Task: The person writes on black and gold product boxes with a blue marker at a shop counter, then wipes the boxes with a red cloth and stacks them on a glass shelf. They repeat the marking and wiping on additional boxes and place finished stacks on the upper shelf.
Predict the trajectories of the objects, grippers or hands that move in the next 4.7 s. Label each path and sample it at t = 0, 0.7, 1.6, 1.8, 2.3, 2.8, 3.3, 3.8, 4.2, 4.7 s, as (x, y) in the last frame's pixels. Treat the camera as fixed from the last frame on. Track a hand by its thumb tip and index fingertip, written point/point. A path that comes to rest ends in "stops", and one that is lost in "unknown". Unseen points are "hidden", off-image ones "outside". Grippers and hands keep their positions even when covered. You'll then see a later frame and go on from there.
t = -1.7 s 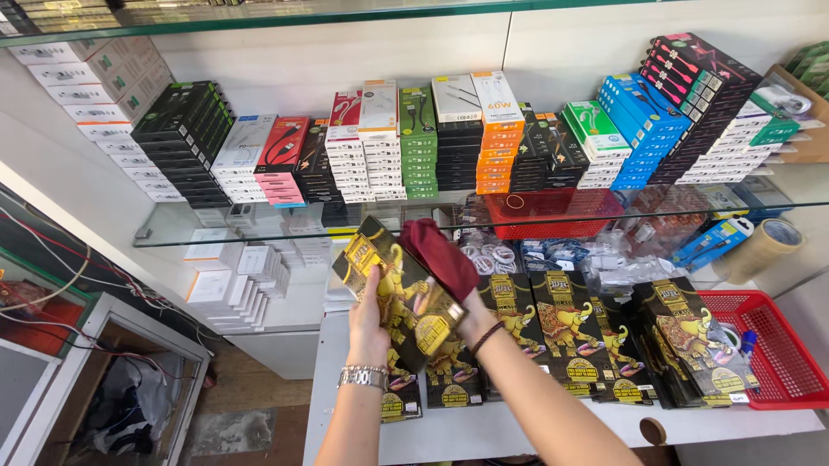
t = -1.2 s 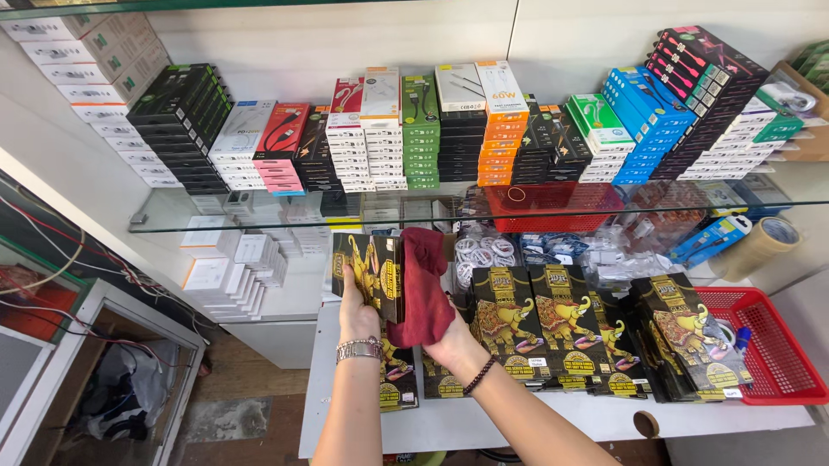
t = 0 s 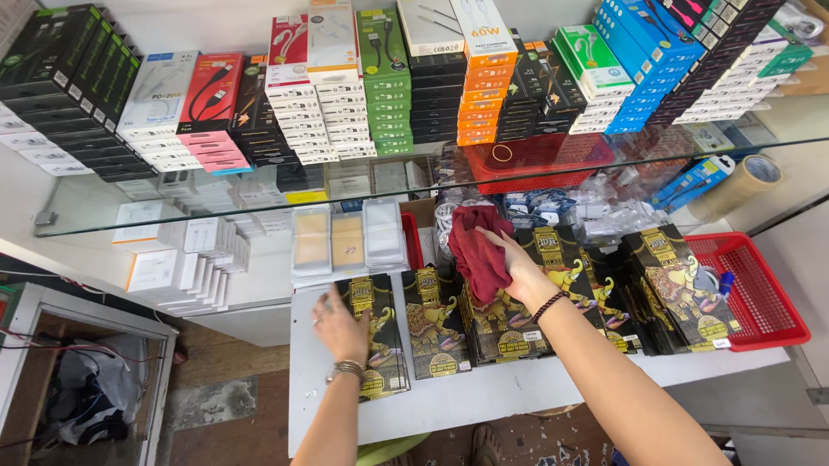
dark red cloth: (479, 249) (479, 253) (464, 201) (451, 224) (401, 248) (429, 210) (454, 230) (490, 231) (550, 229) (537, 249)
black and gold elephant box: (435, 322) (446, 314) (387, 279) (383, 272) (383, 295) (405, 327) (354, 324) (373, 333) stops
black and gold elephant box: (500, 317) (500, 317) (500, 317) (500, 317) (500, 317) (500, 317) (500, 317) (500, 317) (512, 309) (500, 288)
left hand: (374, 309)/(336, 277) (432, 299)/(394, 285) (360, 256)/(377, 253) (359, 250)/(376, 244) (348, 252)/(374, 238) (409, 295)/(395, 286) (347, 292)/(336, 292) (369, 304)/(330, 292) (497, 281)/(454, 271) (468, 277)/(456, 260)
right hand: (487, 232)/(486, 227) (491, 233)/(481, 231) (463, 201)/(459, 191) (453, 212)/(447, 202) (405, 259)/(409, 235) (424, 192)/(428, 173) (468, 213)/(470, 209) (514, 209)/(501, 211) (576, 208)/(557, 213) (553, 226)/(549, 218)

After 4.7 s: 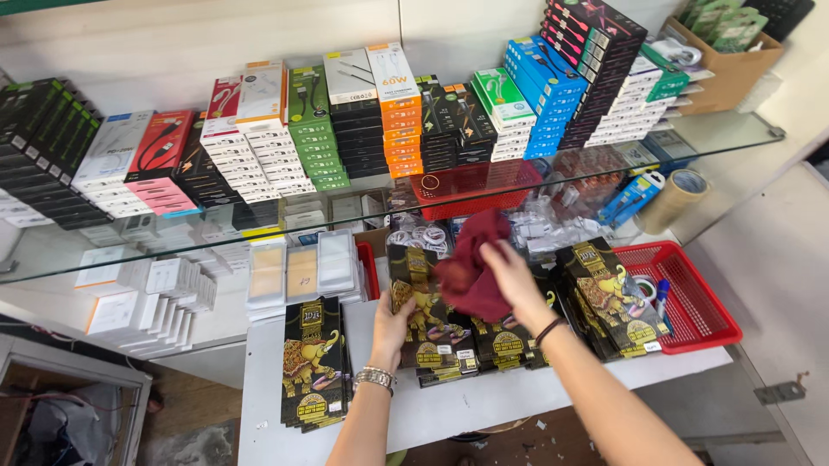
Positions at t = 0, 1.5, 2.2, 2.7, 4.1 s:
dark red cloth: (474, 268) (448, 239) (432, 224) (470, 232) (377, 302)
black and gold elephant box: (427, 304) (306, 360) stops
black and gold elephant box: hidden (393, 263) (385, 275) (360, 340) (382, 379)
black and gold elephant box: hidden (436, 324) (436, 324) (436, 324) (403, 272)
left hand: (415, 299)/(406, 285) (360, 259)/(374, 248) (364, 274)/(375, 262) (358, 326)/(330, 318) (365, 281)/(386, 274)
right hand: (483, 245)/(485, 238) (457, 222)/(448, 217) (413, 242)/(430, 217) (460, 235)/(467, 220) (384, 329)/(390, 288)

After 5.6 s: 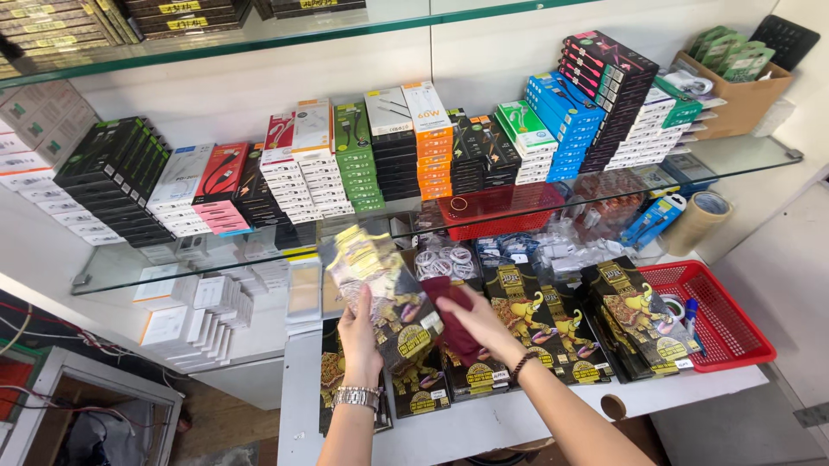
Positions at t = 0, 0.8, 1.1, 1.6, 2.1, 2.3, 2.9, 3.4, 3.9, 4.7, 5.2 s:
dark red cloth: (453, 317) (450, 282) (496, 278) (517, 279) (512, 277) (504, 276) (454, 245) (466, 253) (457, 305) (501, 260) (506, 267)
black and gold elephant box: (381, 293) (406, 288) (381, 311) (410, 344) (411, 356) (411, 356) (411, 356) (411, 356) (411, 356) hidden hidden
black and gold elephant box: (474, 366) (474, 366) (474, 366) (474, 366) (468, 321) (450, 318) (420, 321) (408, 311) (371, 280) (392, 325) (412, 353)
left hand: (365, 288)/(371, 288) (403, 283)/(400, 281) (389, 314)/(366, 314) (417, 356)/(379, 333) (458, 335)/(430, 334) (433, 321)/(426, 323) (421, 307)/(424, 309) (415, 308)/(412, 312) (349, 271)/(357, 271) (386, 303)/(374, 304) (404, 331)/(374, 319)
right hand: (438, 301)/(440, 290) (454, 272)/(428, 281) (501, 256)/(491, 259) (529, 254)/(517, 257) (524, 252)/(510, 253) (508, 267)/(501, 264) (462, 249)/(476, 240) (466, 241)/(476, 229) (453, 297)/(452, 279) (500, 251)/(514, 236) (505, 260)/(514, 246)

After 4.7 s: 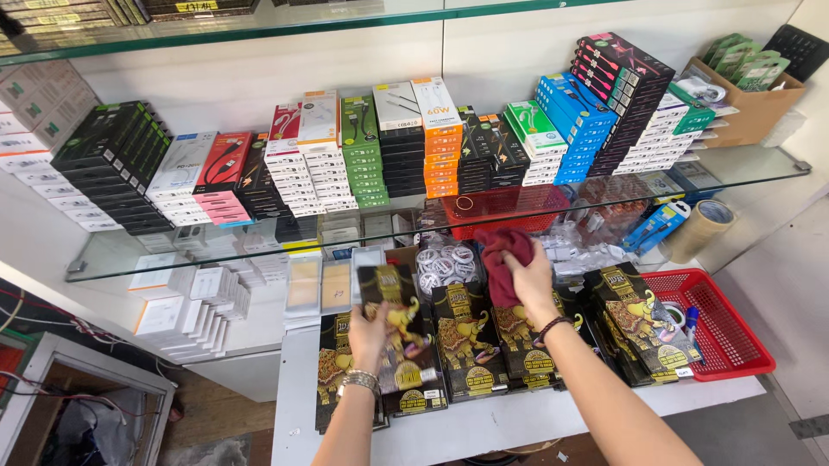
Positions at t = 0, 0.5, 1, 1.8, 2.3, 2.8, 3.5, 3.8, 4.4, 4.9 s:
dark red cloth: (504, 261) (509, 269) (507, 272) (470, 246) (454, 249) (439, 303) (485, 249) (486, 255) (494, 254) (507, 266)
black and gold elephant box: (395, 325) (412, 353) (415, 371) (415, 371) (415, 371) (415, 371) (415, 371) (415, 371) (415, 371) hidden
black and gold elephant box: (468, 339) (468, 339) (470, 333) (442, 315) (433, 301) (387, 278) (411, 303) (411, 292) (418, 282) (417, 349)
left hand: (386, 300)/(374, 301) (403, 329)/(374, 316) (465, 341)/(429, 337) (428, 294)/(435, 299) (424, 307)/(412, 308) (370, 265)/(374, 267) (387, 288)/(404, 283) (387, 278)/(403, 277) (393, 274)/(405, 276) (415, 328)/(383, 318)
right hand: (504, 253)/(518, 238) (508, 262)/(518, 248) (508, 263)/(515, 247) (474, 259)/(488, 236) (460, 242)/(466, 226) (436, 299)/(444, 270) (490, 239)/(501, 225) (491, 244)/(504, 230) (498, 244)/(509, 231) (510, 254)/(522, 240)

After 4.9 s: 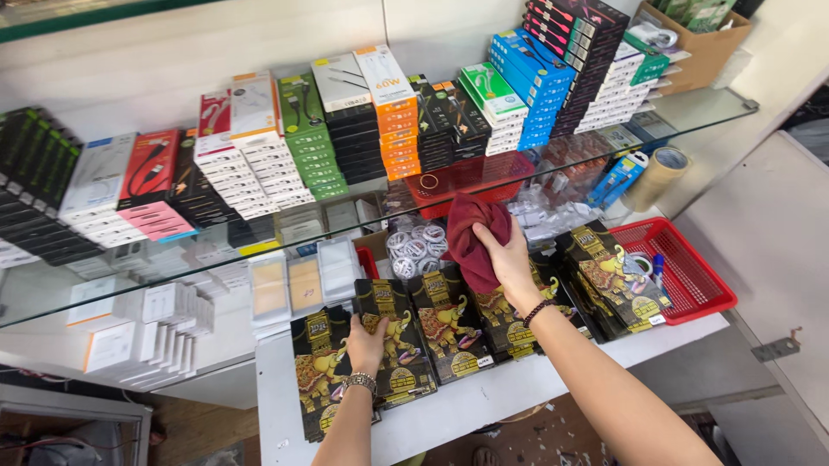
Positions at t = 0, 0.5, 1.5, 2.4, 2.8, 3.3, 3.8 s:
dark red cloth: (475, 238) (476, 243) (412, 266) (418, 239) (454, 257) (472, 261) (471, 266)
black and gold elephant box: (392, 340) (402, 371) (402, 371) (402, 371) (402, 371) hidden hidden
black and gold elephant box: (448, 322) (453, 314) (424, 298) (426, 317) (378, 309) (395, 340) (395, 356)
left hand: (390, 313)/(356, 308) (449, 325)/(412, 305) (392, 260)/(404, 259) (400, 277)/(399, 272) (367, 290)/(359, 282) (381, 328)/(355, 302) (449, 310)/(404, 304)
right hand: (477, 226)/(488, 210) (476, 230)/(485, 217) (421, 279)/(422, 244) (415, 238)/(421, 207) (457, 235)/(452, 230) (471, 240)/(468, 236) (470, 248)/(466, 241)

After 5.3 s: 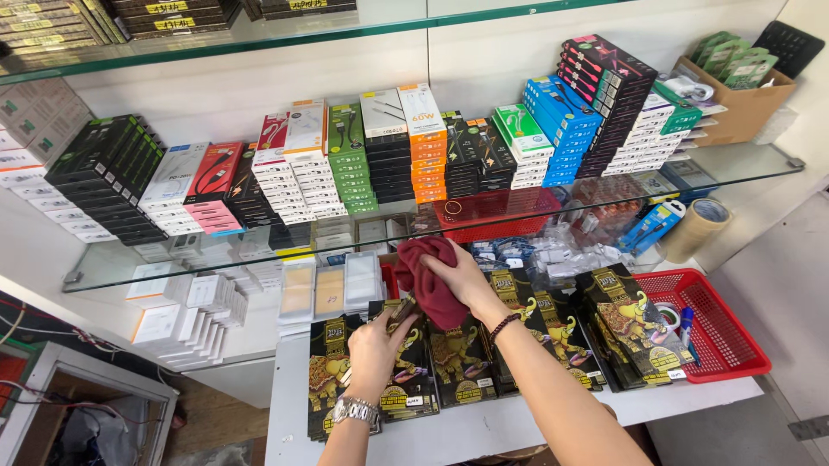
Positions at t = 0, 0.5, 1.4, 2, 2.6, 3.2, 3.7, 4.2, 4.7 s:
dark red cloth: (431, 278) (433, 312) (498, 277) (490, 291) (497, 301) (437, 307) (435, 264) (461, 253) (476, 289)
black and gold elephant box: (402, 317) (385, 281) (397, 344) (393, 344) (393, 344) (393, 344) (393, 344) hidden hidden
black and gold elephant box: (460, 356) (460, 356) (460, 356) (460, 356) (469, 333) (447, 330) (412, 316) (403, 323) (390, 347)
left hand: (416, 320)/(397, 314) (370, 276)/(378, 281) (386, 318)/(368, 313) (473, 357)/(435, 330) (459, 349)/(419, 336) (415, 303)/(432, 304) (429, 325)/(425, 320) (404, 316)/(402, 309) (383, 330)/(370, 317)
right hand: (427, 262)/(428, 248) (425, 308)/(436, 279) (498, 257)/(504, 246) (489, 272)/(491, 263) (496, 283)/(497, 277) (432, 313)/(448, 281) (439, 250)/(453, 228) (451, 237)/(460, 223) (474, 280)/(483, 259)

